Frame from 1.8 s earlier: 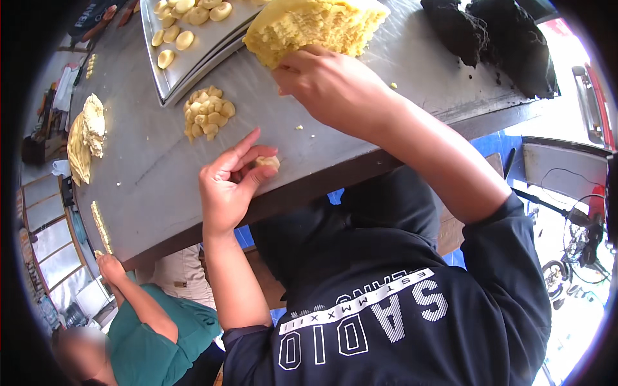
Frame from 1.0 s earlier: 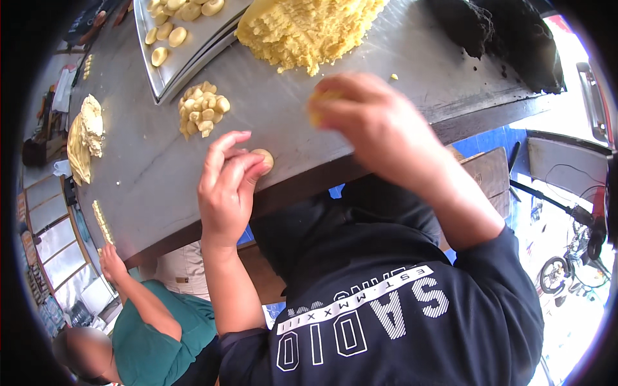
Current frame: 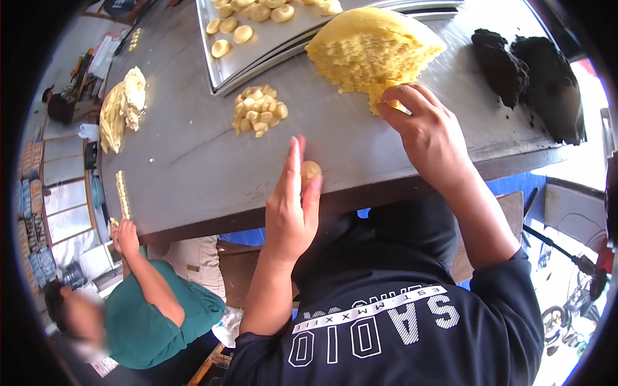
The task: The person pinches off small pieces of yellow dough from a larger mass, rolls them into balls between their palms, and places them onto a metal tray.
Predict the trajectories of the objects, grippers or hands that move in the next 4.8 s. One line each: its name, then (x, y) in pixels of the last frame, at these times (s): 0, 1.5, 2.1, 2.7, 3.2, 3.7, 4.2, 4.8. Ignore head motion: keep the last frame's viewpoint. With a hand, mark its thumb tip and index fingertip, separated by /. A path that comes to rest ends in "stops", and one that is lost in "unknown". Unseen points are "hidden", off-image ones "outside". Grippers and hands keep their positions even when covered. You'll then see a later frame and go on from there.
pale dough piece: hidden hidden hidden (249, 137) (235, 135) (307, 168) (305, 170) (302, 172)
yellow filling lump: (388, 102) (381, 122) (388, 129) (395, 137) (372, 128) (383, 123) (396, 125) (396, 138)
left hand: (320, 176)/(308, 149) (262, 119)/(241, 103) (269, 124)/(265, 121) (252, 141)/(247, 129) (234, 134)/(238, 128) (313, 188)/(310, 162) (363, 123)/(346, 133) (292, 168)/(280, 166)
right hand: (396, 127)/(383, 113) (389, 147)/(385, 135) (379, 137)/(386, 134) (395, 143)/(397, 135) (383, 135)/(382, 131) (391, 137)/(388, 124) (392, 131)/(398, 121) (399, 149)/(396, 134)

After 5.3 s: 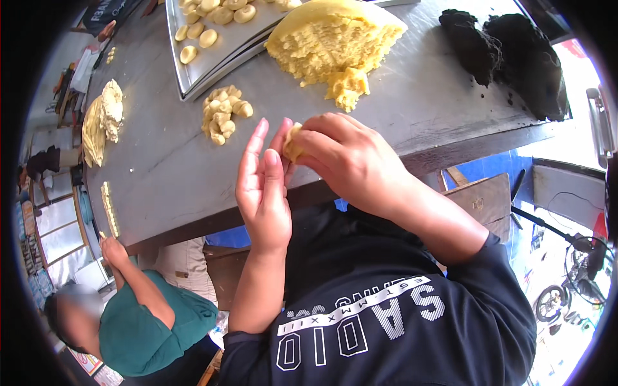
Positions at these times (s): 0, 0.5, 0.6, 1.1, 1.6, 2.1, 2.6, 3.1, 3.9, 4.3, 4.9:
pale dough piece: (289, 147) (285, 160) (289, 175) (278, 155) (264, 156) (296, 186) (283, 170) (271, 156) (278, 165) (278, 164) (265, 19)
yellow filling lump: (294, 141) (289, 161) (292, 177) (279, 154) (266, 154) hidden hidden hidden hidden hidden hidden
yellow filling lump: hidden hidden hidden hidden hidden hidden hidden hidden (340, 99) (337, 125) (314, 98)
left hand: (263, 150)/(261, 126) (329, 171)/(298, 157) (333, 195)/(300, 169) (287, 157)/(296, 148) (287, 159)/(285, 154) (339, 202)/(303, 181) (292, 161)/(285, 171) (266, 146)/(277, 164) (279, 166)/(270, 134) (292, 173)/(265, 136) (269, 145)/(260, 145)
right hand: (309, 158)/(300, 140) (313, 191)/(299, 179) (312, 183)/(295, 163) (351, 118)/(348, 116) (347, 117)/(348, 113) (305, 174)/(306, 150) (349, 106)/(345, 100) (301, 98)/(300, 85) (351, 109)/(341, 98) (350, 135)/(339, 113) (336, 109)/(325, 99)

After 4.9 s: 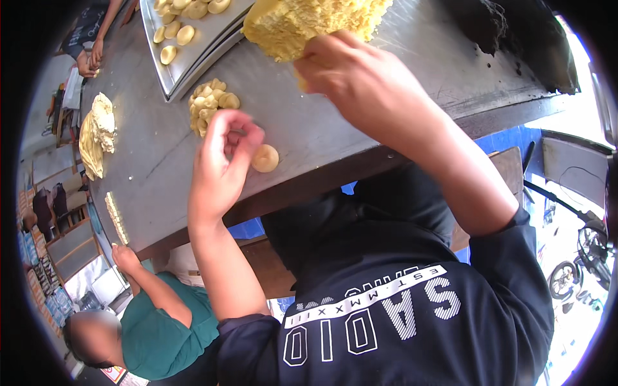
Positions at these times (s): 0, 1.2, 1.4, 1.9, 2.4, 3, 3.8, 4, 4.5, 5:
pale dough piece: hidden (257, 140) (267, 138) (267, 140) (266, 141) (268, 127) (281, 161) (288, 169) (257, 146) (267, 145)
yellow filling lump: (303, 80) (341, 103) (353, 91) (365, 93) (376, 95) (342, 113) (284, 158) (290, 166) (259, 146) (268, 143)
left hand: (262, 135)/(253, 135) (257, 151)/(247, 133) (276, 157)/(271, 138) (307, 62)/(291, 80) (256, 136)/(246, 135) (247, 126)/(228, 108) (328, 160)/(297, 141) (338, 175)/(303, 146) (232, 129)/(262, 137) (249, 123)/(271, 122)
right hand: (329, 89)/(316, 79) (354, 117)/(344, 106) (358, 104)/(351, 86) (354, 101)/(352, 95) (375, 108)/(373, 91) (351, 127)/(342, 106) (307, 175)/(291, 159) (298, 157)/(269, 126) (350, 106)/(338, 99) (373, 122)/(346, 108)

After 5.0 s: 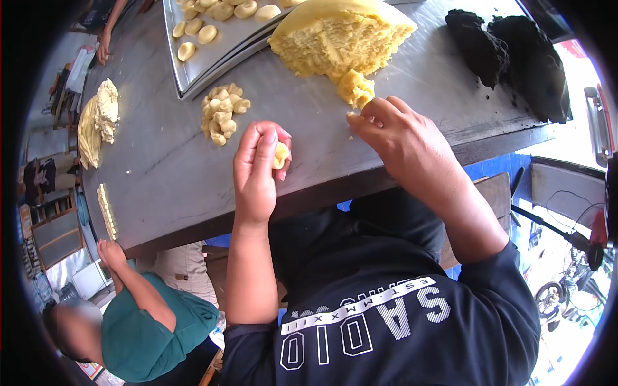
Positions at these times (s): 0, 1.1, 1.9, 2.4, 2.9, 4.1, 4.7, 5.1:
pale dough piece: (280, 154) (302, 178) (271, 172) (289, 150) (283, 165) (288, 163) (271, 153) (281, 162)
yellow filling lump: hidden hidden hidden hidden (345, 112) (361, 89) (366, 118) (376, 129)
left hand: (267, 130)/(286, 133) (343, 180)/(307, 169) (254, 148)/(277, 167) (291, 150)/(280, 113) (288, 164)/(281, 135) (286, 126)/(280, 127) (290, 177)/(258, 149) (302, 162)/(275, 125)
right hand: (380, 143)/(357, 128) (323, 146)/(313, 117) (356, 75)/(337, 38) (384, 94)/(361, 70) (359, 123)/(349, 113) (370, 110)/(354, 99) (377, 131)/(364, 120) (374, 141)/(373, 124)

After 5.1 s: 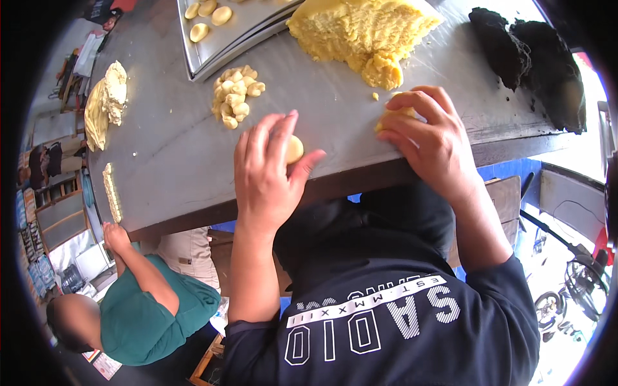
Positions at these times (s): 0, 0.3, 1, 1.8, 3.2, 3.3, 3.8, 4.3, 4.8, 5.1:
pale dough piece: hidden hidden (212, 149) (274, 153) (268, 144) (276, 139) (293, 152) (303, 166) (287, 138) (282, 148)
yellow filling lump: (394, 121) (391, 107) (403, 111) (404, 110) (355, 105) (349, 105) (304, 147) (304, 165) (289, 137) (284, 147)
left hand: (314, 151)/(288, 111) (310, 158)/(273, 99) (221, 146)/(210, 142) (281, 162)/(274, 147) (248, 144)/(245, 128) (252, 140)/(243, 118) (302, 143)/(295, 129) (342, 179)/(314, 155) (312, 148)/(302, 131) (263, 135)/(290, 135)
right hand: (390, 133)/(390, 116) (390, 124)/(395, 97) (409, 127)/(405, 106) (403, 123)/(409, 105) (338, 97)/(336, 94) (363, 120)/(353, 113) (323, 149)/(315, 132) (324, 169)/(305, 140) (383, 98)/(372, 89) (373, 126)/(367, 119)

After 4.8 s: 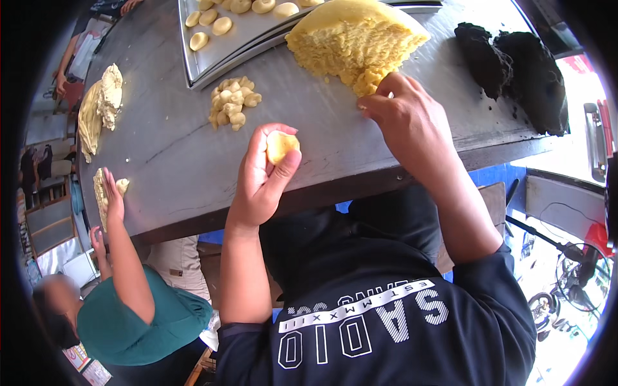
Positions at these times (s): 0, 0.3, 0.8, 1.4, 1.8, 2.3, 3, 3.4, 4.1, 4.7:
pale dough piece: (281, 148) (277, 156) (286, 161) (303, 183) (282, 176) (256, 168) (281, 152) (293, 161) (284, 169) (284, 166)
yellow filling lump: (283, 147) (279, 155) (287, 160) hidden hidden hidden hidden hidden hidden hidden
yellow filling lump: hidden hidden hidden hidden hidden hidden (351, 108) (350, 87) (355, 112) (365, 120)
left hand: (305, 157)/(295, 141) (260, 143)/(284, 145) (322, 169)/(298, 152) (341, 191)/(304, 175) (315, 157)/(298, 164) (283, 165)/(272, 174) (287, 157)/(278, 126) (294, 163)/(291, 122) (296, 189)/(275, 144) (285, 167)/(274, 167)
right hand: (371, 111)/(361, 102) (362, 137)/(356, 130) (356, 134)/(353, 126) (306, 169)/(306, 137) (375, 98)/(365, 86) (346, 102)/(338, 90) (365, 123)/(351, 116) (367, 106)/(357, 93) (361, 140)/(351, 128) (375, 136)/(363, 130)

